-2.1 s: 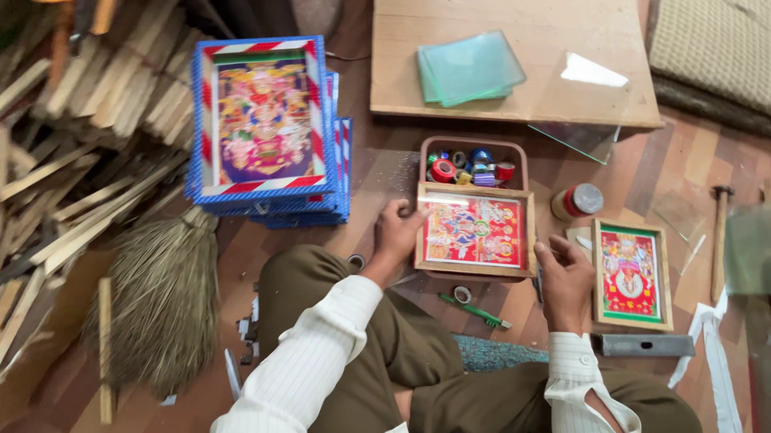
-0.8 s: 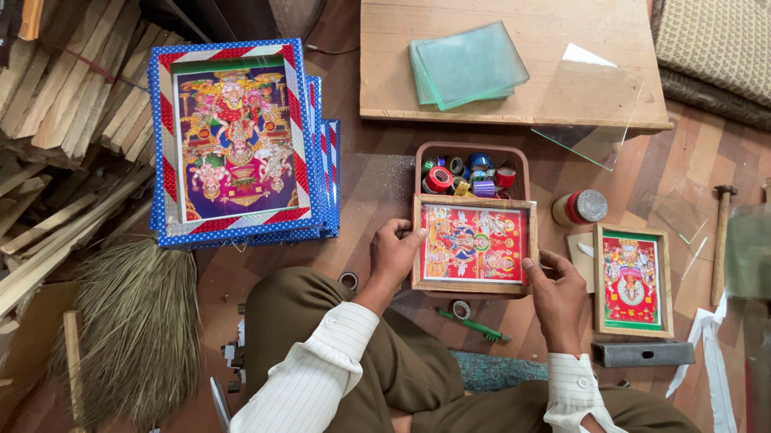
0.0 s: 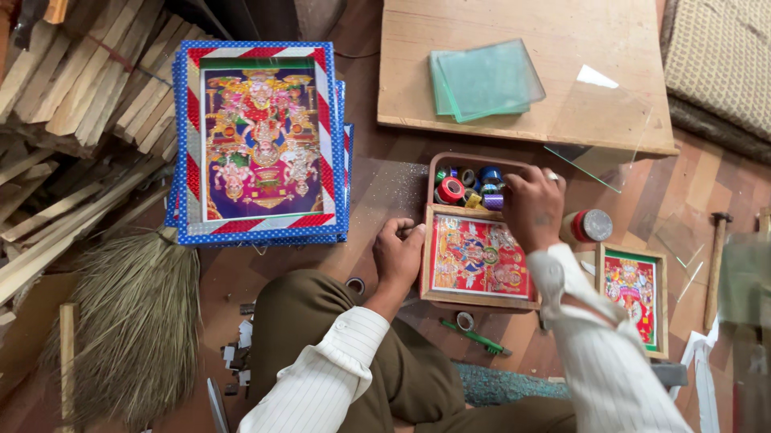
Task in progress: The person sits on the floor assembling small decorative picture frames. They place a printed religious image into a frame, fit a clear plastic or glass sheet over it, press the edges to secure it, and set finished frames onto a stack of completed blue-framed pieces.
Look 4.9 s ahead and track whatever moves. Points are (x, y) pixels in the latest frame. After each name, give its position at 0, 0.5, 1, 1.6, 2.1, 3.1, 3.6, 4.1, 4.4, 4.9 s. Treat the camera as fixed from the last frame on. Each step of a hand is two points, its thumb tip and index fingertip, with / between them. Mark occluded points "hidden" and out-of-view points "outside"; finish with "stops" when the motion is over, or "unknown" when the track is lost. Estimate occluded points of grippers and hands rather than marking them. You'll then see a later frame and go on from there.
roll of shiny blue tape: (490, 176) (488, 222) (484, 280) (473, 341) (467, 335) (409, 334) (388, 306) stops
left hand: (422, 227)/(411, 225) (409, 213)/(404, 215) (471, 305)/(480, 294) (473, 400)/(474, 388) (480, 397)/(468, 375) (436, 373)/(419, 361) (421, 332)/(394, 318) (419, 327)/(406, 315) (420, 329)/(407, 317) (419, 334)/(404, 320)
right hand: (506, 188)/(507, 182) (489, 171)/(489, 171) (497, 325)/(489, 318) (503, 394)/(499, 367) (498, 369)/(493, 362) (510, 358)/(512, 356) (542, 333)/(542, 335) (543, 330)/(541, 332) (544, 335)/(540, 335) (554, 346)/(552, 344)

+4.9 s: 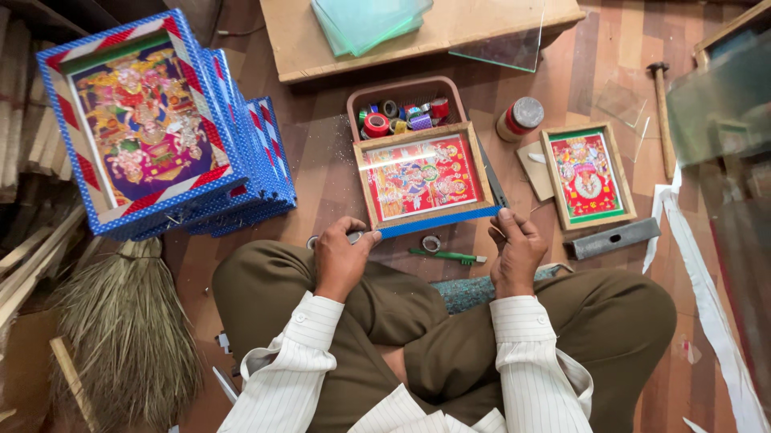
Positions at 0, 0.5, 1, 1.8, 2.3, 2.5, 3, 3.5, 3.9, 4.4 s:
right hand: (505, 212)/(505, 212) (497, 200)/(498, 201) (496, 205)/(495, 206) (496, 204)/(495, 206) (497, 203)/(500, 207) (496, 202)/(499, 206) (496, 202)/(500, 205) (497, 200)/(496, 196) (395, 255)/(385, 223) (452, 242)/(464, 203)

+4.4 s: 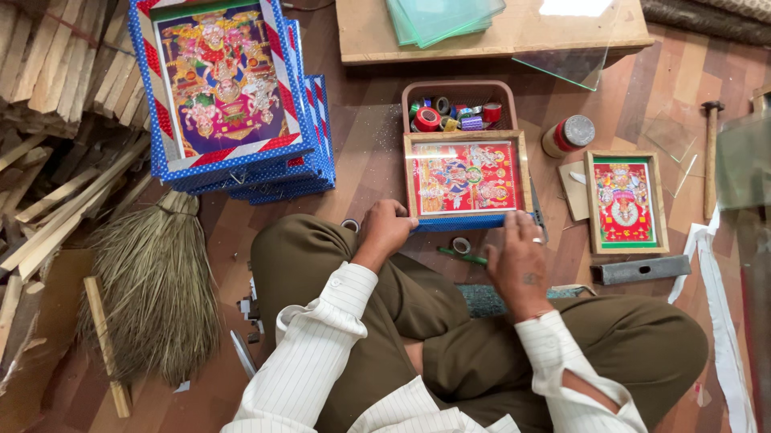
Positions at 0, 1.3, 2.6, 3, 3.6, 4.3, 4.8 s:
left hand: (415, 222)/(405, 218) (457, 229)/(436, 204) (423, 225)/(430, 202) (464, 160)/(458, 130) (444, 190)/(437, 173) (500, 290)/(499, 270) (511, 296)/(509, 276)
right hand: (490, 246)/(510, 210) (503, 226)/(529, 203) (537, 228)/(534, 200) (463, 239)/(464, 222) (503, 226)/(509, 198) (518, 231)/(515, 234) (514, 232)/(515, 231)

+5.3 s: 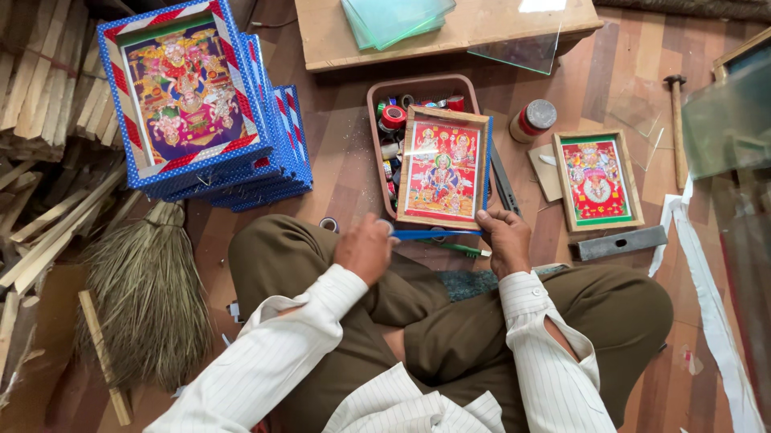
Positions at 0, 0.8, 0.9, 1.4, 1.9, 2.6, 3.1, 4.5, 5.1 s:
wooden picture frame with red print of three deities: (443, 170) (441, 169) (441, 168) (441, 168) (441, 168) (441, 168) (440, 161) (459, 178) (442, 168)
roll of shiny blue tape: (383, 229) (384, 221) (384, 220) (383, 220) hidden hidden hidden hidden (478, 247)
left hand: (403, 241)/(392, 237) (399, 224)/(389, 219) (399, 221)/(389, 219) (397, 218)/(388, 218) (396, 217)/(389, 218) (392, 216)/(387, 217) (386, 220)/(404, 191) (442, 267)/(450, 232) (485, 254)/(476, 225)
right hand: (480, 210)/(484, 210) (477, 233)/(483, 223) (478, 231)/(483, 225) (478, 227)/(483, 225) (478, 222)/(485, 219) (402, 225)/(410, 234) (403, 220)/(420, 176) (466, 225)/(470, 218) (481, 213)/(497, 196)

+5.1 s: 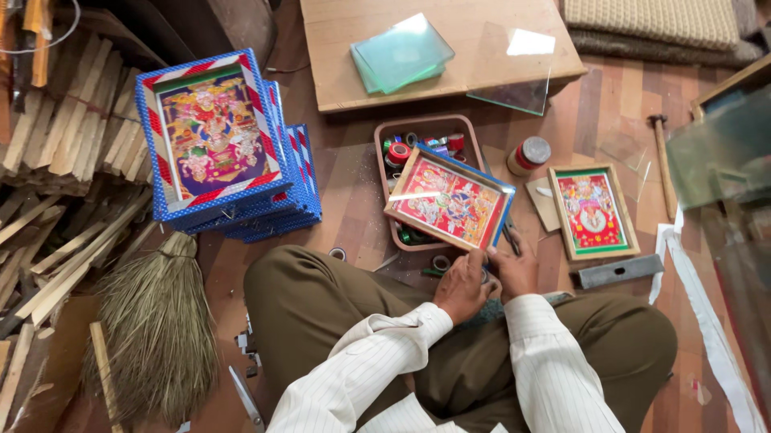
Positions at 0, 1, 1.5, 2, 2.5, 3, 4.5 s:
roll of shiny blue tape: (487, 278) (374, 240) hidden hidden hidden hidden hidden
left hand: (495, 284)/(485, 256) (387, 243)/(367, 241) (389, 239)/(381, 223) (388, 232)/(383, 225) (388, 229)/(383, 225) (388, 229)/(382, 226) (389, 230)/(396, 205)
right hand: (489, 244)/(503, 227) (494, 232)/(498, 210) (495, 258)/(500, 243) (496, 249)/(501, 245) (497, 248)/(502, 245) (497, 246)/(502, 240) (394, 233)/(414, 183)

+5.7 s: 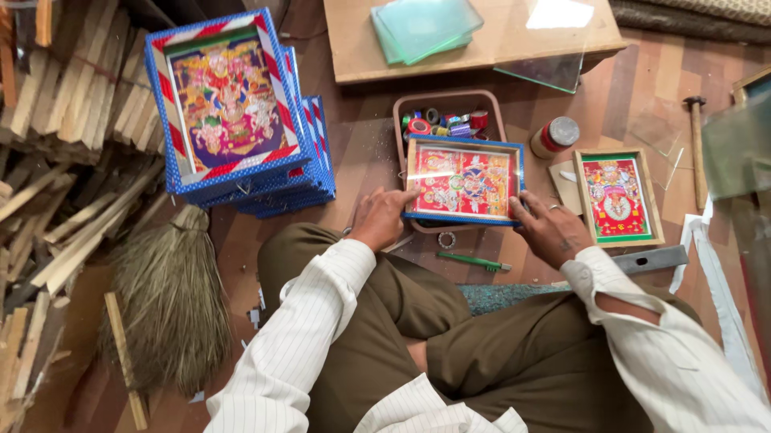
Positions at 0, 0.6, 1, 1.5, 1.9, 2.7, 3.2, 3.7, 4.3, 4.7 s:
wooden picture frame with red print of three deities: (464, 182) (480, 186) (483, 181) (485, 182) (481, 182) (477, 183) stops
roll of shiny blue tape: hidden hidden (499, 267) (446, 241) (407, 221) hidden hidden hidden hidden hidden
left hand: (394, 212)/(419, 190) (485, 274)/(486, 237) (504, 273)/(496, 256) (433, 253)/(420, 251) (417, 224)/(406, 211) (424, 239)/(417, 225) (424, 230)/(419, 224) (423, 228)/(418, 225) (421, 226)/(416, 223) (437, 241)/(432, 243)
right hand: (518, 229)/(515, 198) (506, 206)/(523, 186) (502, 221)/(521, 190) (504, 224)/(526, 192) (502, 224)/(524, 198) (509, 258)/(514, 245) (509, 249)/(513, 245) (507, 248)/(512, 247) (505, 247)/(512, 240) (509, 229)/(528, 226)

